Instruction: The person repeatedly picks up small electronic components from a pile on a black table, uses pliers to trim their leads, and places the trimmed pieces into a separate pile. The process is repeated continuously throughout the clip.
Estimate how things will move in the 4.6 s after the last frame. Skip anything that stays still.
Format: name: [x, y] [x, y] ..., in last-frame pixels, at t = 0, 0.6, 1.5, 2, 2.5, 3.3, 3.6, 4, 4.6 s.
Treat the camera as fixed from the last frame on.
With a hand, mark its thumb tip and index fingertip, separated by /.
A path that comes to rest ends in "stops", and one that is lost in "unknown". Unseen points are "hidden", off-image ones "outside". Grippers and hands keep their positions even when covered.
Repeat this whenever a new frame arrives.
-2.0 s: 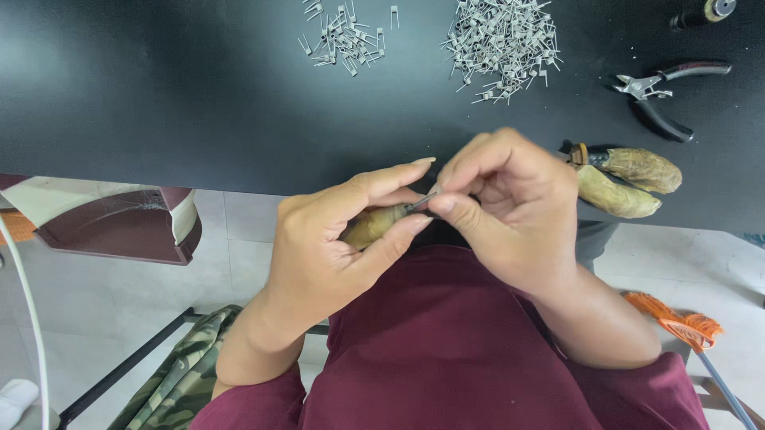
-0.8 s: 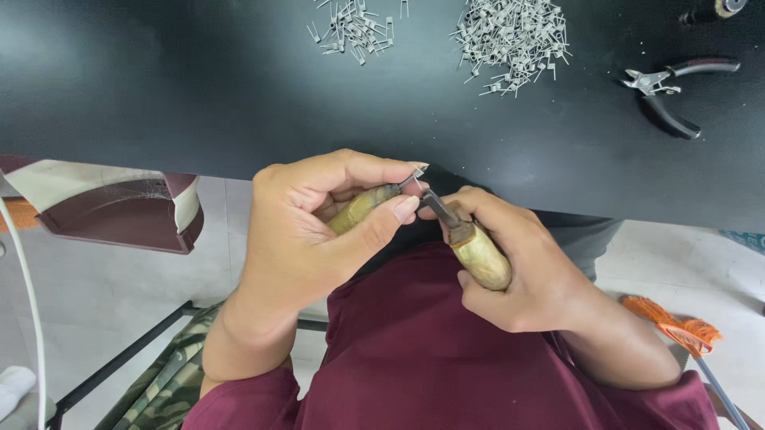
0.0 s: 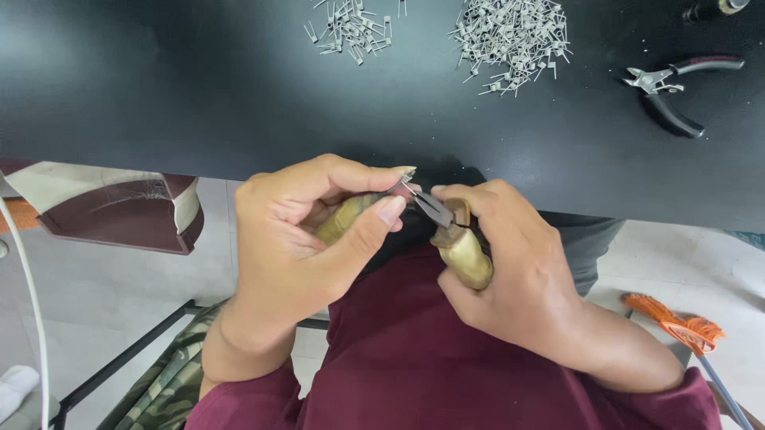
pliers with yellowish taped handles: [461, 245] [451, 255] [482, 238] [495, 298] [497, 287] [519, 299] [520, 307] [503, 318] [470, 216]
awl-like tool with wrapped handle: [351, 215] [327, 208] [342, 223] hidden hidden [379, 292] [378, 294] [370, 294] [358, 172]
small two-lead metal component: [408, 182] [400, 186] [397, 190] [378, 308] [392, 308] [411, 337] [412, 350] [406, 359] [417, 137]
left hand: [397, 200]/[402, 182] [380, 194]/[391, 181] [388, 207]/[386, 181] [362, 289]/[370, 290] [388, 305]/[381, 300] [412, 340]/[419, 313] [415, 351]/[411, 331] [407, 355]/[408, 343] [408, 158]/[411, 135]
right hand: [461, 253]/[439, 197] [451, 281]/[414, 236] [476, 270]/[435, 221] [462, 287]/[453, 235] [475, 260]/[464, 230] [482, 287]/[469, 247] [486, 278]/[468, 253] [474, 306]/[460, 270] [462, 236]/[436, 191]

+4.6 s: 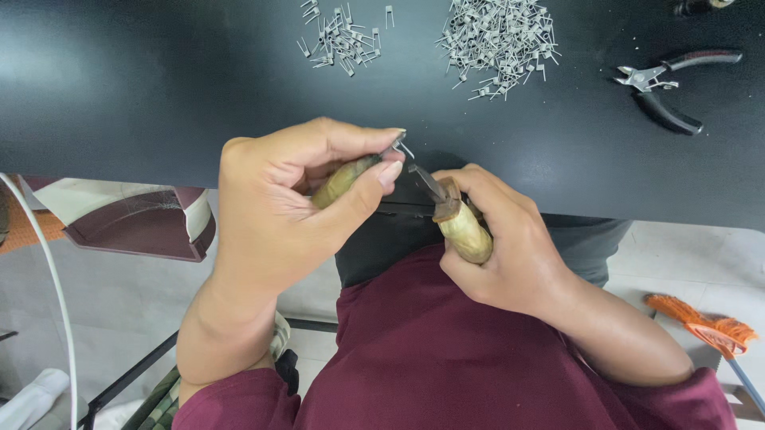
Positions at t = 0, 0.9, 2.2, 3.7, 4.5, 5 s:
pliers with yellowish taped handles: [459, 220] [448, 227] [438, 259] [432, 273] stops
awl-like tool with wrapped handle: [345, 180] [323, 206] [307, 223] [318, 247] [306, 247] [321, 237]
small two-lead metal component: [402, 145] [397, 171] [386, 196] [402, 221] [403, 216] [404, 212]
left hand: [394, 165]/[396, 144] [380, 188]/[389, 170] [366, 189]/[369, 193] [383, 229]/[377, 243] [378, 220]/[375, 236] [386, 213]/[374, 232]
right hand: [458, 239]/[430, 195] [455, 244]/[413, 193] [439, 287]/[386, 247] [445, 283]/[406, 232] [448, 282]/[414, 233] [445, 291]/[412, 228]

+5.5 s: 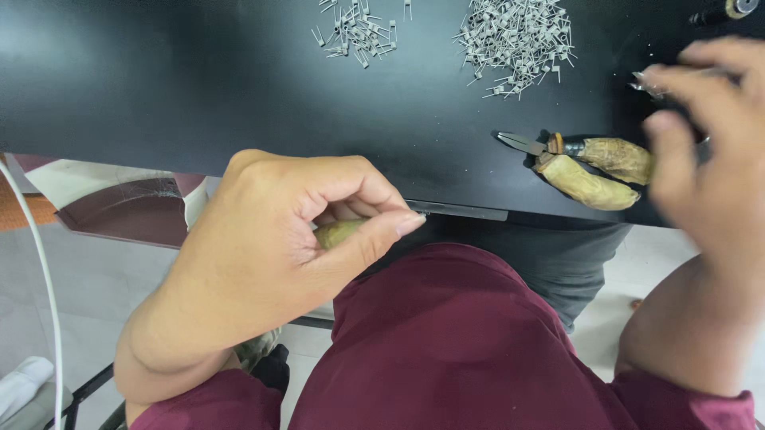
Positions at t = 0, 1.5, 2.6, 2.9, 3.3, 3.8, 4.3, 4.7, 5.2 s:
black-handled wire cutters: [669, 92] [462, 256] [456, 261] [463, 262] [462, 264] [454, 253] [456, 246] [572, 172] [725, 100]
awl-like tool with wrapped handle: [341, 233] hidden hidden hidden hidden hidden hidden hidden [331, 81]
small two-lead metal component: [422, 216] [425, 223] [426, 229] [427, 235] [428, 235] [425, 223] [424, 217] [444, 188] [433, 130]
left hand: [412, 220]/[394, 233] [410, 231]/[413, 214] [407, 236]/[413, 219] [411, 239]/[416, 228] [413, 238]/[417, 231] [409, 230]/[414, 220] [408, 219]/[414, 213] [436, 188]/[435, 178] [422, 114]/[433, 123]
right hand: [651, 125]/[642, 78] [457, 277]/[410, 170] [451, 277]/[408, 174] [458, 279]/[413, 165] [461, 283]/[410, 166] [448, 269]/[412, 165] [450, 258]/[410, 161] [574, 192]/[528, 151] [697, 109]/[715, 71]

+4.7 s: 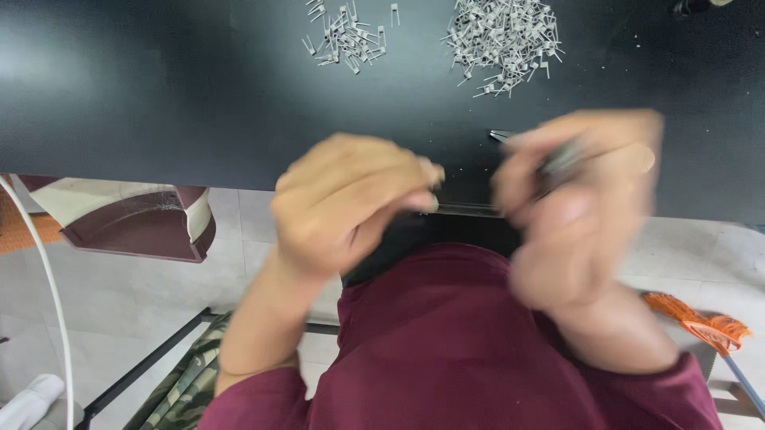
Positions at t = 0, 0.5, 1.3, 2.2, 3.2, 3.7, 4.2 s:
pliers with yellowish taped handles: [512, 139] [512, 139] [512, 139] [512, 139] [512, 139] [576, 162] [471, 223]
black-handled wire cutters: [559, 164] [714, 87] [719, 83] stops
awl-like tool with wrapped handle: hidden [322, 87] hidden [271, 85] [394, 230] [361, 203] [365, 197]
small two-lead metal component: [436, 186] [426, 130] [422, 134] hidden hidden hidden hidden
small two-lead metal component: hidden hidden hidden hidden [454, 205] [418, 174] [413, 161]
left hand: [428, 187]/[428, 177] [414, 115]/[424, 123] [290, 84]/[331, 67] [302, 47]/[312, 44] [445, 224]/[444, 177] [415, 179]/[416, 167] [413, 184]/[411, 157]
right hand: [560, 183]/[517, 145] [687, 97]/[702, 59] [437, 130]/[434, 128] [477, 77]/[483, 77] [457, 207]/[472, 197] [532, 177]/[579, 130] [458, 244]/[444, 194]

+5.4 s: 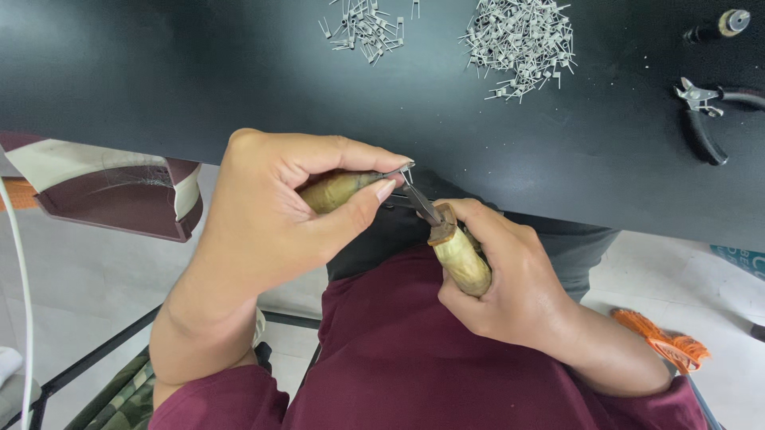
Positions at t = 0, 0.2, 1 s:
awl-like tool with wrapped handle: [335, 190] [337, 194] [347, 212]
left hand: [391, 183]/[406, 168] [381, 168]/[405, 154] [401, 195]/[406, 175]
right hand: [455, 268]/[432, 224] [457, 280]/[415, 230] [469, 270]/[437, 227]

